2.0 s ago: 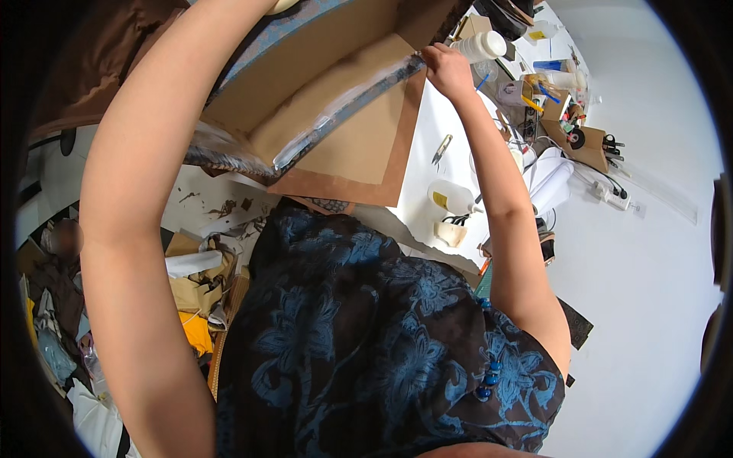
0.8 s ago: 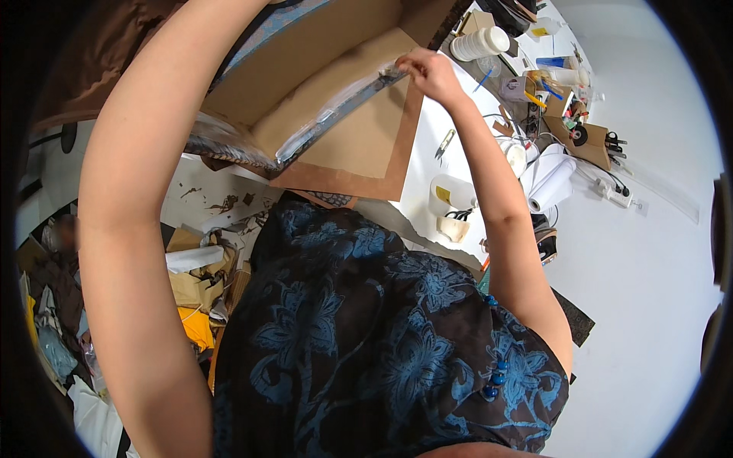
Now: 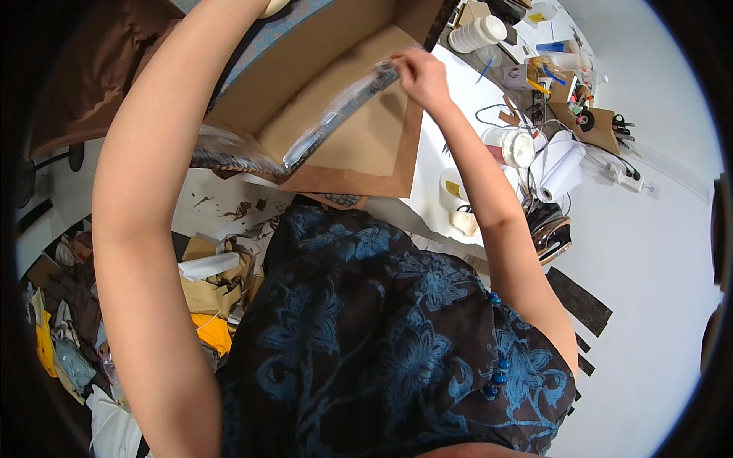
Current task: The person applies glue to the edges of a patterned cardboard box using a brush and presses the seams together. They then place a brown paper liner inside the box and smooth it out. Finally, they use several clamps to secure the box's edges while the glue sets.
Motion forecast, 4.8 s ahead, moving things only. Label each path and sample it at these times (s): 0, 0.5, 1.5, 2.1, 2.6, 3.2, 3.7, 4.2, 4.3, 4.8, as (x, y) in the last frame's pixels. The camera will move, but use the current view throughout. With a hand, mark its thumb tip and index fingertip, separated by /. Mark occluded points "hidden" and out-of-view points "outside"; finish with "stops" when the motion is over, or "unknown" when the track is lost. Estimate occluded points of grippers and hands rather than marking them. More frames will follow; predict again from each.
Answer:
small glue brush: (389, 65) (345, 107) (289, 161) (308, 150) (338, 125) (391, 75) (361, 94) (377, 85) (371, 88) (390, 73)
right hand: (396, 66)/(393, 64) (347, 112)/(345, 110) (307, 160)/(295, 159) (325, 149)/(320, 147) (351, 121)/(346, 119) (399, 69)/(401, 67) (368, 93)/(381, 92) (375, 87)/(389, 88) (375, 88)/(389, 88) (393, 74)/(404, 75)

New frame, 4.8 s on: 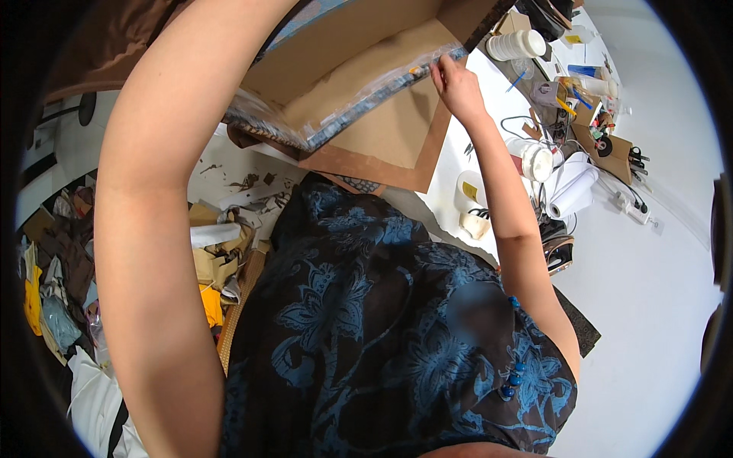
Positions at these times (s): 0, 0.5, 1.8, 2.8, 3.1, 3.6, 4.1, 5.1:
patterned cardboard box: (346, 60) (351, 55) (364, 37) (373, 30) (357, 49) hidden hidden (413, 57)
small glue brush: (428, 66) (438, 59) (551, 119) (550, 170) (525, 119) (330, 84) (340, 83) (560, 174)
right hand: (431, 68)/(442, 71) (445, 55)/(456, 59) (555, 129)/(554, 126) (564, 176)/(560, 178) (543, 124)/(534, 123) (346, 69)/(349, 73) (363, 72)/(365, 71) (569, 185)/(559, 184)

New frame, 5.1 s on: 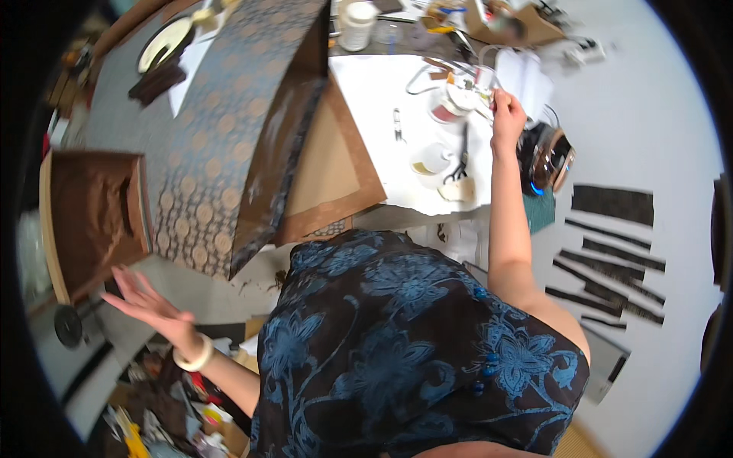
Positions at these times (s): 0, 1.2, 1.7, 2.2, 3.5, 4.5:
patterned cardboard box: (246, 137) (240, 126) (237, 156) (250, 156) (249, 138) (240, 131)
small glue brush: (483, 95) (482, 104) (334, 157) (288, 189) (294, 155) (273, 186)
left hand: (194, 325)/(102, 299) (210, 29)/outside (216, 28)/(213, 12) (244, 15)/(235, 10) (266, 4)/outside outside
right hand: (499, 98)/(490, 104) (500, 102)/(494, 105) (346, 150)/(347, 148) (288, 189)/(288, 184) (294, 152)/(295, 148) (283, 183)/(277, 179)

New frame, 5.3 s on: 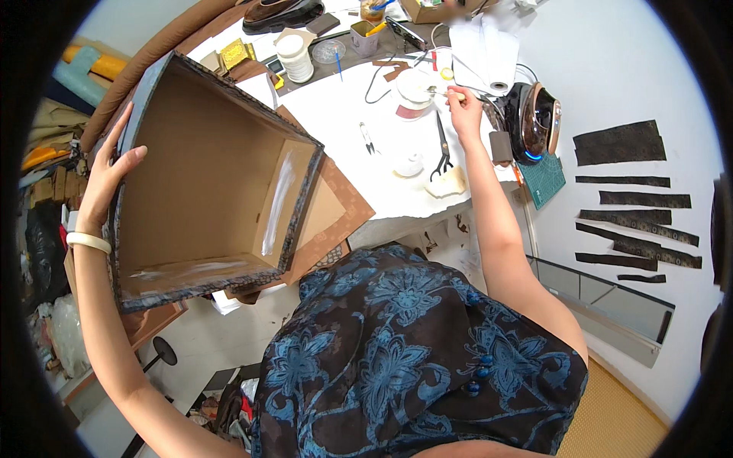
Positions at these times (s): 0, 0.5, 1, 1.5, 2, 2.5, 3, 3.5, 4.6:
patterned cardboard box: (206, 183) (149, 268) (144, 420) outside outside (110, 405) (94, 298) (119, 251) hidden
small glue brush: (447, 94) (424, 81) hidden hidden hidden hidden hidden hidden hidden
brown fabric-lined box insert: (143, 321) (143, 321) (143, 321) (143, 321) (93, 305) (101, 244) (142, 203) (158, 194) (70, 284)
left hand: (141, 151)/(134, 105) (79, 280)/(61, 239) unknown
right hand: (448, 90)/(446, 87) (420, 89)/(421, 89) (233, 242)/(231, 243) (149, 276)/(158, 271) (161, 294)/(167, 291) (171, 276)/(172, 273) (175, 270)/(175, 267) (167, 276)/(169, 269) (111, 259)/(119, 249)

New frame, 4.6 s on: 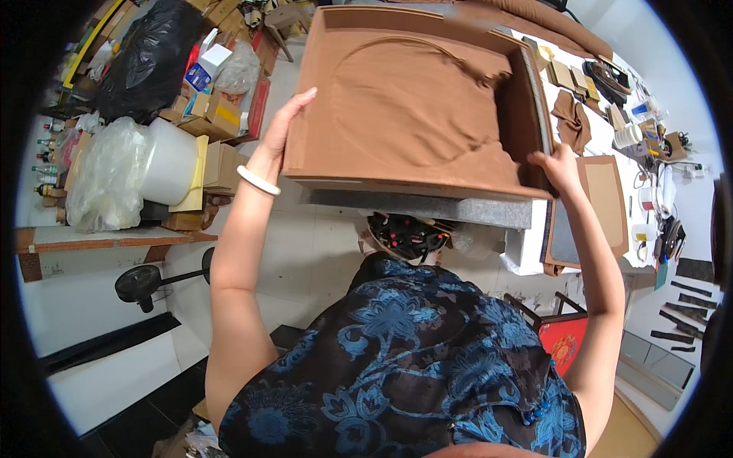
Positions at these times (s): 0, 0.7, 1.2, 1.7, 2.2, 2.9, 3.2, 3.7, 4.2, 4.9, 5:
brown fabric-lined box insert: (418, 103) (358, 112) (363, 118) (373, 117) (364, 117) (383, 108) (392, 99) (393, 93) (404, 98) stops
left hand: (314, 87)/(328, 90) (292, 109)/(307, 112) (286, 111)/(299, 112) (298, 116)/(308, 117) (301, 116)/(309, 117) (375, 29)/(370, 22) (418, 40)/(406, 52) (409, 51)/(404, 61) (404, 52)/(399, 60) (306, 89)/(294, 79) (303, 96)/(294, 81)
right hand: (533, 156)/(543, 157) (482, 139)/(496, 142) (475, 149)/(491, 153) (482, 145)/(497, 148) (486, 149)/(503, 152) (491, 153)/(500, 139) (484, 157)/(497, 136) (482, 153)/(496, 138) (483, 151)/(494, 135) (480, 141)/(497, 135) (480, 139)/(496, 136)

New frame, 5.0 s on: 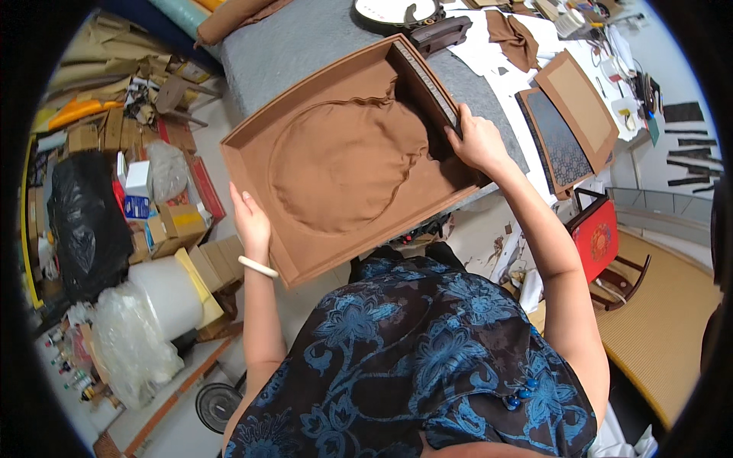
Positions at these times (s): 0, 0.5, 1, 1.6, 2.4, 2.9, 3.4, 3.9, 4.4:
left hand: (247, 193)/(228, 182) (266, 197)/(246, 184) (271, 193)/(253, 182) (344, 225)/(328, 222) (348, 163)/(331, 145) (392, 163)/(395, 152) (415, 153)/(409, 138) (376, 144)/(377, 142) (311, 174)/(313, 176)
right hand: (449, 131)/(462, 117) (442, 135)/(454, 119) (438, 141)/(451, 116) (408, 190)/(409, 178) (372, 143)/(371, 128) (394, 119)/(397, 114) (485, 157)/(484, 149) (439, 154)/(433, 147) (396, 122)/(395, 123)

